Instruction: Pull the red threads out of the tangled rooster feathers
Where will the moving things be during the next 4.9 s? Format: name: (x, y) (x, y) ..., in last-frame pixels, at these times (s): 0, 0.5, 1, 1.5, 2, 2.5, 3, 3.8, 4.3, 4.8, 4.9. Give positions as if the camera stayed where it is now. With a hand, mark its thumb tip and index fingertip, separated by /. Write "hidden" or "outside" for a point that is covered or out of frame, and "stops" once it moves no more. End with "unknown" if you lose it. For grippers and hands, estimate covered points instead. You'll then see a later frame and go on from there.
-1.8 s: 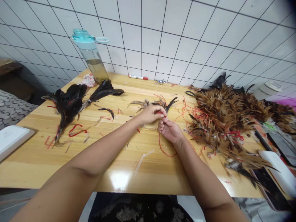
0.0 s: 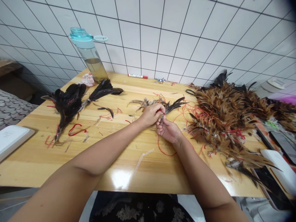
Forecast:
small black feather bundle with red thread: (173, 106) (165, 110) (166, 112) (166, 112) (165, 112) (167, 115) (167, 119) stops
left hand: (160, 112)/(163, 114) (160, 114)/(162, 116) (161, 117)/(163, 118) (161, 117)/(163, 117) (162, 118)/(163, 118) (161, 116)/(162, 118) (163, 115)/(163, 114) (167, 118)/(166, 116) (165, 115)/(163, 113) (164, 115)/(162, 114) (165, 112)/(163, 112)
right hand: (161, 115)/(160, 120) (165, 116)/(165, 115) (164, 118)/(163, 120) (165, 118)/(163, 119) (166, 119)/(165, 119) (170, 117)/(166, 118) (170, 117)/(167, 119) (172, 122)/(169, 125) (172, 124)/(168, 126) (171, 125)/(167, 126) (171, 122)/(169, 124)

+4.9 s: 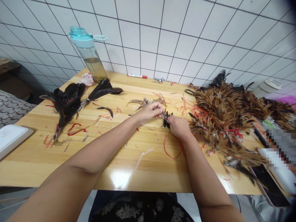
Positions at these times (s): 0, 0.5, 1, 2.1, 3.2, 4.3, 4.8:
small black feather bundle with red thread: (166, 120) (157, 103) (89, 81) (93, 86) stops
left hand: (164, 112)/(162, 111) (149, 95)/(149, 94) (79, 87)/(77, 86) (134, 96)/(134, 98) (150, 104)/(150, 102) (145, 98)/(145, 99) (141, 106)/(141, 106)
right hand: (170, 122)/(168, 123) (171, 117)/(171, 118) (163, 119)/(163, 121) (167, 116)/(167, 115) (148, 102)/(149, 109) (144, 107)/(145, 111) (153, 102)/(153, 106)

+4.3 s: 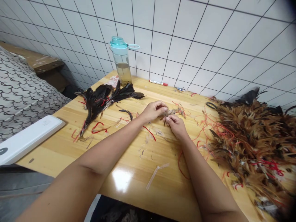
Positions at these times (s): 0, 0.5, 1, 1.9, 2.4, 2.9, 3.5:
left hand: (168, 109)/(167, 109) (160, 115)/(160, 115) (171, 114)/(167, 114) (172, 115)/(167, 114) (167, 112)/(167, 111) (159, 109)/(166, 106) (160, 101)/(160, 102)
right hand: (165, 117)/(164, 121) (174, 113)/(172, 116) (172, 114)/(170, 116) (167, 116)/(166, 119) (169, 115)/(169, 119) (172, 114)/(170, 117) (174, 113)/(172, 116)

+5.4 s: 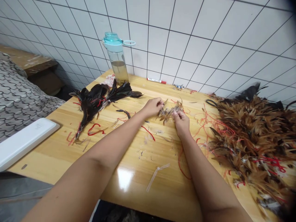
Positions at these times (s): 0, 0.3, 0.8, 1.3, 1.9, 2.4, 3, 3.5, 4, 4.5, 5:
left hand: (162, 106)/(162, 107) (171, 109)/(168, 108) (173, 113)/(170, 111) (159, 105)/(163, 106) (157, 103)/(160, 104) (172, 108)/(172, 104) (175, 110)/(172, 105) (174, 111)/(173, 106) (158, 110)/(163, 110) (166, 105)/(165, 105) (174, 110)/(171, 110)

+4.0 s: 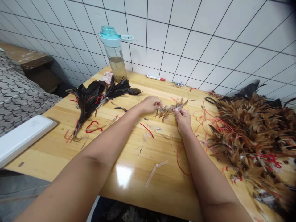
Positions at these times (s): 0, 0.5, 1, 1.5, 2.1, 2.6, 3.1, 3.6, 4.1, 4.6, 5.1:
left hand: (157, 107)/(162, 108) (165, 102)/(164, 102) (173, 107)/(170, 107) (173, 108)/(171, 107) (163, 112)/(168, 115) (165, 106)/(166, 106) (173, 107)/(170, 105) (170, 107)/(169, 105) (168, 106)/(171, 101) (168, 105)/(168, 106) (167, 108)/(168, 110)

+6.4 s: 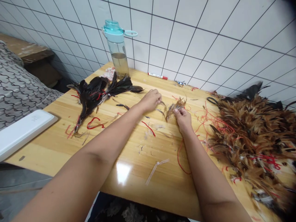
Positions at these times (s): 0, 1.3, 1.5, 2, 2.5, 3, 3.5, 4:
left hand: (159, 101)/(160, 102) (167, 104)/(167, 103) (157, 108)/(158, 105) (163, 102)/(163, 102) (172, 109)/(172, 108) (173, 108)/(172, 107) (163, 105)/(167, 107) (160, 105)/(162, 105)

